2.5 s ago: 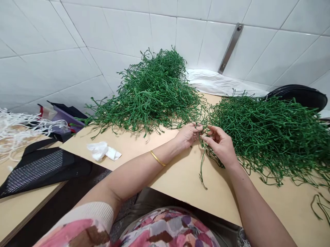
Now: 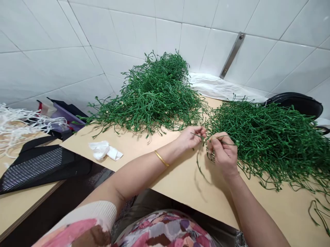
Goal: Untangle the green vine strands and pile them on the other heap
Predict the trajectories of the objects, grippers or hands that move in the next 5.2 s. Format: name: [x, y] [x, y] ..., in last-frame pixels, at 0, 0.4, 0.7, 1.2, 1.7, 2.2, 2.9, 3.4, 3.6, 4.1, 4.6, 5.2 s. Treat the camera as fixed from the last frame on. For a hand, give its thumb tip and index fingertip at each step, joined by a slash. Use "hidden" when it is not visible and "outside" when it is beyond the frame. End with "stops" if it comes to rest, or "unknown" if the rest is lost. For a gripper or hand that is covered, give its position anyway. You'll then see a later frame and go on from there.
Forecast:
left hand: [203, 131]/[204, 128] [207, 132]/[202, 132] [211, 135]/[207, 133] [211, 138]/[209, 137] [211, 139]/[209, 138] [211, 140]/[207, 139] [210, 135]/[206, 136] [210, 135]/[210, 138] [211, 135]/[212, 137] [214, 133]/[210, 135] [207, 130]/[205, 131] [207, 132]/[202, 132]
right hand: [212, 139]/[210, 143] [221, 132]/[221, 135] [211, 136]/[211, 137] [212, 136]/[215, 136] [211, 136]/[212, 136] [211, 136]/[213, 137] [214, 135]/[218, 134] [214, 134]/[218, 134] [216, 134]/[218, 133] [220, 132]/[222, 131] [215, 131]/[213, 136] [212, 133]/[214, 131]

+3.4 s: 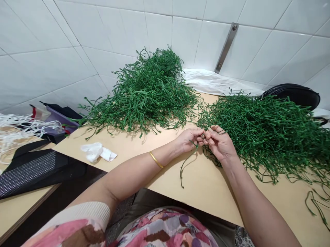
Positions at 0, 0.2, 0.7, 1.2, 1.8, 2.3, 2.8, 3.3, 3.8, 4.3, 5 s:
tangled green vine strands: [198, 144] [198, 144] [199, 143] [196, 142] [196, 141] [199, 143] [196, 143] stops
left hand: [205, 131]/[204, 135] [206, 131]/[207, 134] [209, 129]/[204, 131] [202, 126]/[200, 128] [202, 128]/[197, 129] [203, 129]/[203, 132] [197, 126]/[200, 128] [197, 122]/[197, 125] [200, 127]/[200, 128] [205, 131]/[202, 125] [205, 131]/[200, 130]
right hand: [209, 130]/[212, 130] [210, 130]/[213, 129] [214, 128]/[217, 127] [208, 127]/[207, 132] [206, 130]/[208, 127] [206, 129]/[209, 131] [204, 130]/[209, 131] [204, 132]/[209, 134] [240, 140]/[238, 127] [205, 130]/[204, 134] [209, 129]/[210, 130]

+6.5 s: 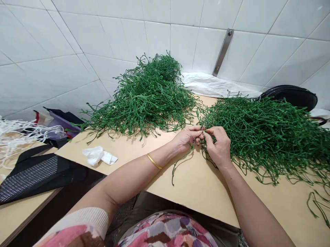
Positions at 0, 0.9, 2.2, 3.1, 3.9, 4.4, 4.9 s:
left hand: [203, 133]/[205, 130] [202, 133]/[198, 131] [201, 129]/[201, 130] [201, 131]/[196, 131] [202, 128]/[202, 134] [200, 132]/[197, 136] [201, 128]/[200, 134]
right hand: [207, 134]/[205, 134] [205, 135]/[202, 134] [204, 136]/[202, 136] [202, 138]/[202, 138] [202, 135]/[202, 138] [199, 140]/[199, 144] [198, 149]/[202, 159]

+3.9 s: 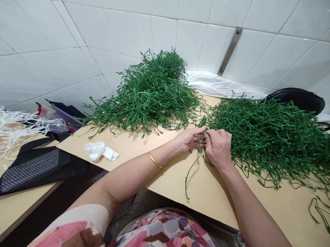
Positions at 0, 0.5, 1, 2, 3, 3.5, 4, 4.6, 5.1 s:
tangled green vine strands: [200, 143] [193, 144] [194, 146] [193, 146] [195, 150] [194, 147] [191, 148] [190, 153] [197, 147]
left hand: [205, 128]/[205, 134] [203, 131]/[200, 136] [205, 128]/[203, 134] [204, 128]/[198, 131] [212, 136]/[202, 134] [207, 128]/[202, 132] [203, 134]/[201, 135] [203, 139]/[203, 138] [208, 127]/[205, 129]
right hand: [206, 135]/[205, 139] [202, 140]/[201, 144] [202, 149]/[205, 159] [203, 137]/[199, 135] [207, 138]/[208, 145] [203, 138]/[206, 142] [202, 138]/[201, 140] [204, 143]/[203, 145] [220, 134]/[219, 144]

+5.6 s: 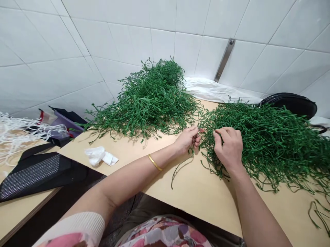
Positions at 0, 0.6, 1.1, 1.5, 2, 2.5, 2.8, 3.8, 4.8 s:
left hand: [200, 127]/[203, 132] [211, 138]/[208, 141] [208, 139]/[201, 137] [206, 139]/[205, 136] [205, 138]/[199, 134] [204, 138]/[201, 135] [202, 140]/[201, 137] [203, 138]/[200, 135] [204, 137]/[197, 135]
right hand: [215, 135]/[213, 134] [213, 134]/[214, 141] [209, 136]/[210, 143] [210, 134]/[208, 140] [210, 134]/[207, 135] [211, 136]/[209, 132] [207, 137]/[205, 140] [207, 139]/[207, 137] [213, 139]/[208, 135]

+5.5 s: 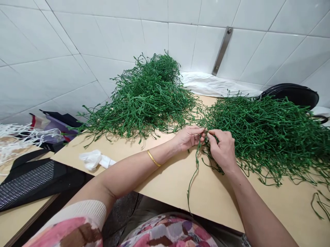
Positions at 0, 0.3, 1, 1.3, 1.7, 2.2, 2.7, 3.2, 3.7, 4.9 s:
tangled green vine strands: [200, 145] [200, 145] [197, 146] [197, 145] [196, 150] [196, 144] [200, 148] [196, 147] [196, 145] [194, 141]
left hand: [204, 131]/[205, 131] [205, 133]/[205, 132] [207, 136]/[204, 134] [206, 130]/[202, 132] [203, 128]/[204, 134] [199, 124]/[200, 126] [207, 136]/[203, 133] [207, 137]/[204, 134] [208, 134]/[203, 134] [200, 134]/[198, 128]
right hand: [210, 135]/[206, 136] [210, 135]/[206, 133] [212, 134]/[209, 133] [209, 136]/[207, 139] [204, 138]/[207, 145] [219, 133]/[214, 135] [208, 135]/[208, 133] [214, 132]/[213, 134] [208, 135]/[208, 134] [205, 139]/[199, 135]

